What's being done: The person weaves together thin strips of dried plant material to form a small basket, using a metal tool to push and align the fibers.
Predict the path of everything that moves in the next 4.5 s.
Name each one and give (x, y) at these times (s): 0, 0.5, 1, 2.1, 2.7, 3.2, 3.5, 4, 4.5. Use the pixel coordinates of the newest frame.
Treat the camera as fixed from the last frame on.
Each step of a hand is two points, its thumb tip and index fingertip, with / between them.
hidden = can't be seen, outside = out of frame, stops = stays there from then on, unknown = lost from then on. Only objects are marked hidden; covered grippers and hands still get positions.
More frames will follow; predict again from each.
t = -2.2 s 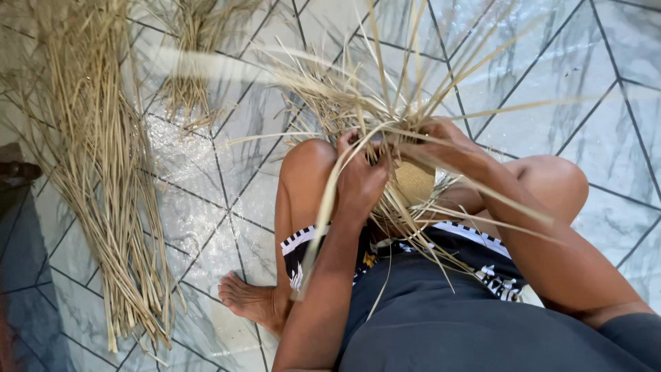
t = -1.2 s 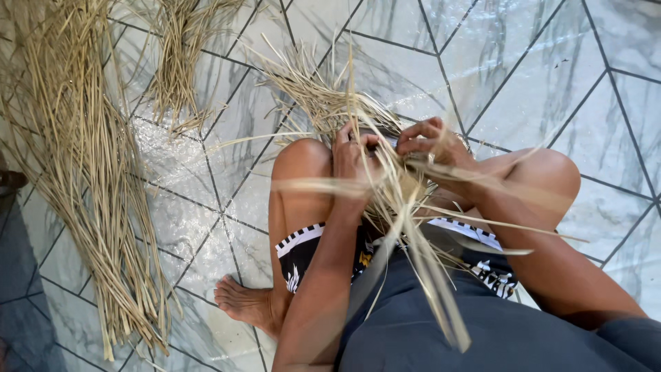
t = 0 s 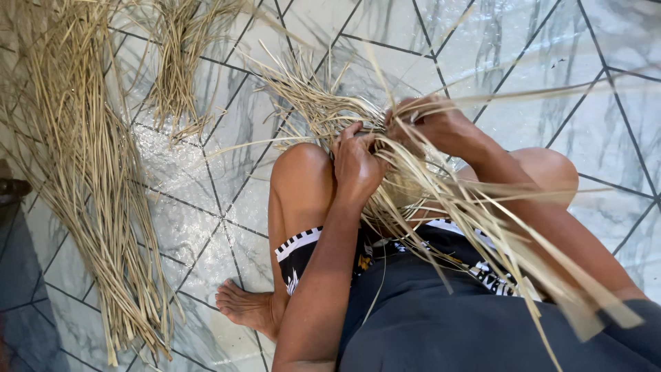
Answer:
left hand: (389, 152)/(387, 146) (394, 147)/(387, 139) (395, 149)/(390, 140) (399, 146)/(392, 137) (388, 130)/(385, 123) (224, 26)/(183, 71) (441, 185)/(439, 139) (432, 191)/(434, 173) (441, 193)/(432, 156)
right hand: (384, 131)/(386, 129) (391, 128)/(388, 126) (409, 141)/(407, 135) (422, 131)/(424, 122) (388, 154)/(378, 146) (551, 279)/(544, 293) (600, 154)/(601, 155) (403, 136)/(400, 133) (402, 122)/(399, 127)

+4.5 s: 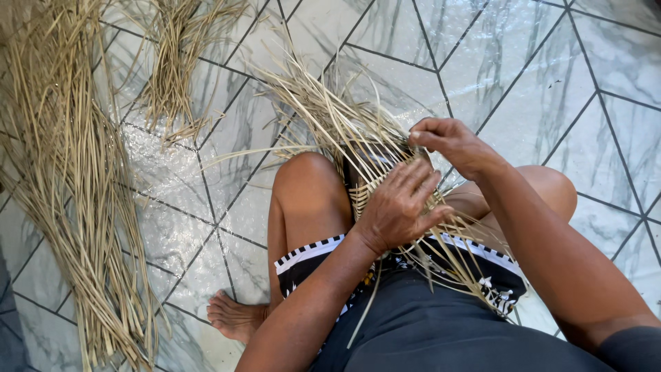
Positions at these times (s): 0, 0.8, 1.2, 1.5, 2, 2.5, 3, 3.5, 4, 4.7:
single thin dried plant strip: hidden (382, 173) (301, 223) (298, 225) (318, 193) hidden hidden hidden hidden hidden
left hand: (451, 212)/(440, 174) (373, 183)/(364, 184) (351, 181)/(353, 186) (355, 187)/(353, 189) (290, 197)/(304, 195) (267, 212)/(268, 209) (265, 227)/(272, 227) (357, 181)/(353, 165) (362, 186)/(360, 175) (357, 189)/(354, 181)
right hand: (411, 139)/(406, 144) (258, 244)/(269, 250) (350, 161)/(345, 155) (360, 186)/(372, 172) (359, 182)/(373, 168) (359, 187)/(377, 171) (445, 154)/(440, 138) (459, 169)/(415, 161) (363, 163)/(359, 164) (361, 171)/(367, 172)

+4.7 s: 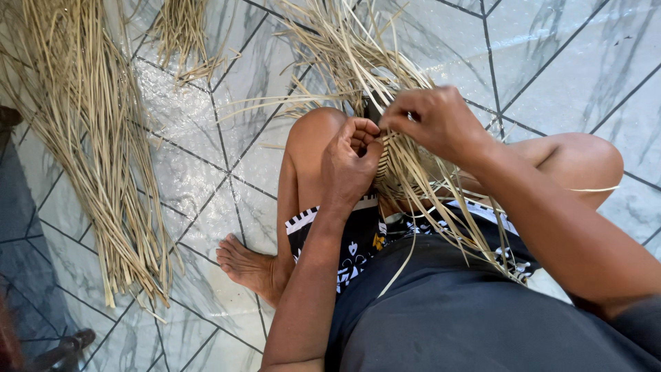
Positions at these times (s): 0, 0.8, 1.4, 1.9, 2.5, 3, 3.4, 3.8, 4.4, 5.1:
partly woven straw basket on a dark form: (408, 153) (417, 148) (424, 137) (422, 140) (424, 139) (422, 145) (420, 141) (422, 138) (421, 139) (419, 143)
left hand: (378, 142)/(376, 134) (387, 140)/(373, 109) (401, 144)/(372, 104) (412, 157)/(371, 104) (413, 165)/(372, 102) (415, 167)/(374, 103) (411, 162)/(373, 103) (412, 166)/(374, 102) (414, 166)/(372, 100) (411, 157)/(370, 104)
right hand: (385, 122)/(391, 125) (421, 161)/(410, 132) outside (384, 70)/(400, 76) (436, 112)/(430, 61) (401, 144)/(422, 50) (412, 94)/(433, 24) (417, 103)/(443, 38) (448, 115)/(445, 69) (389, 108)/(423, 41)

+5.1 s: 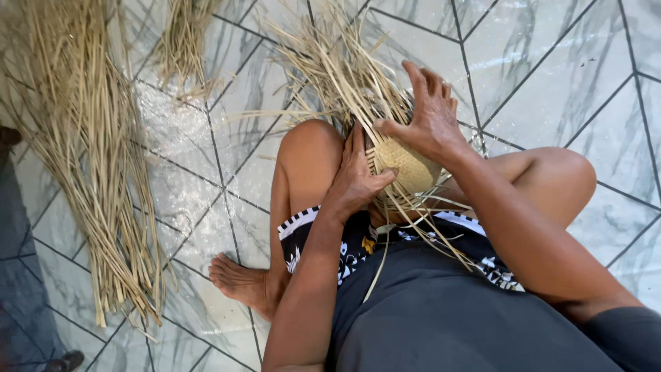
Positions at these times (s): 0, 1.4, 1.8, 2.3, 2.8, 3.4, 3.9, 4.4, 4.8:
partly woven straw basket on a dark form: (403, 157) (411, 147) (413, 149) (411, 153) (400, 164) (395, 160) (401, 162) (396, 160) (395, 160)
left hand: (395, 170)/(357, 122) (417, 139)/(358, 109) (426, 134)/(400, 122) (436, 125)/(410, 123) (522, 153)/(537, 103) (380, 154)/(371, 143) (374, 151)/(371, 140) (370, 152)/(377, 145) (375, 153)/(376, 139)
right hand: (373, 125)/(402, 64) (446, 125)/(425, 110) (445, 124)/(425, 109) (444, 124)/(436, 115) (412, 150)/(395, 127) (395, 174)/(388, 168) (372, 118)/(377, 114) (378, 163)/(377, 145) (389, 159)/(388, 148)

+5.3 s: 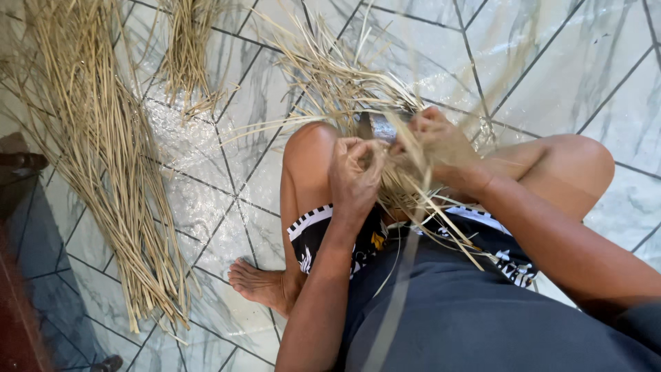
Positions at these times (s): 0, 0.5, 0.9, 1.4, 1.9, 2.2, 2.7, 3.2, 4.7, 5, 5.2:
partly woven straw basket on a dark form: (403, 160) (405, 161) (412, 159) (408, 163) (413, 161) (407, 159) (420, 158) (408, 157) (405, 158) (403, 160) (408, 156)
left hand: (382, 151)/(386, 148) (390, 160)/(385, 141) (393, 151)/(388, 151) (390, 156)/(394, 144) (390, 150)/(390, 145) (401, 150)/(398, 138) (401, 140)/(400, 136) (401, 131)/(397, 133) (398, 147)/(400, 137) (406, 149)/(395, 130) (409, 146)/(400, 130)
right hand: (396, 165)/(398, 149) (393, 118)/(394, 108) (389, 160)/(393, 119) (411, 173)/(404, 163) (395, 85)/(384, 99) (412, 168)/(409, 161) (405, 111)/(399, 72) (410, 153)/(408, 140) (414, 149)/(412, 142) (418, 169)/(413, 151) (421, 133)/(407, 124)

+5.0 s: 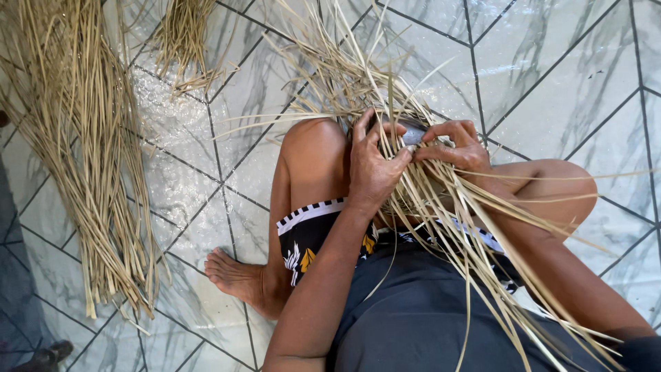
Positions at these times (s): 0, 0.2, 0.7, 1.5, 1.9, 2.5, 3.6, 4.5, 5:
partly woven straw basket on a dark form: (405, 163) (412, 160) (411, 162) (420, 155) stops
left hand: (410, 152)/(401, 133) (414, 151)/(407, 133) (407, 147)/(405, 140) (411, 149)/(412, 133) (409, 143)/(412, 141) (415, 142)/(412, 139) (416, 143)/(414, 140) (421, 139)/(417, 134) (425, 139)/(419, 132)
right hand: (419, 175)/(416, 156) (427, 139)/(413, 128) (419, 153)/(419, 144) (415, 124)/(419, 115) (427, 147)/(427, 140) (440, 129)/(434, 128) (429, 142)/(428, 135) (432, 139)/(433, 134) (437, 137)/(436, 119)

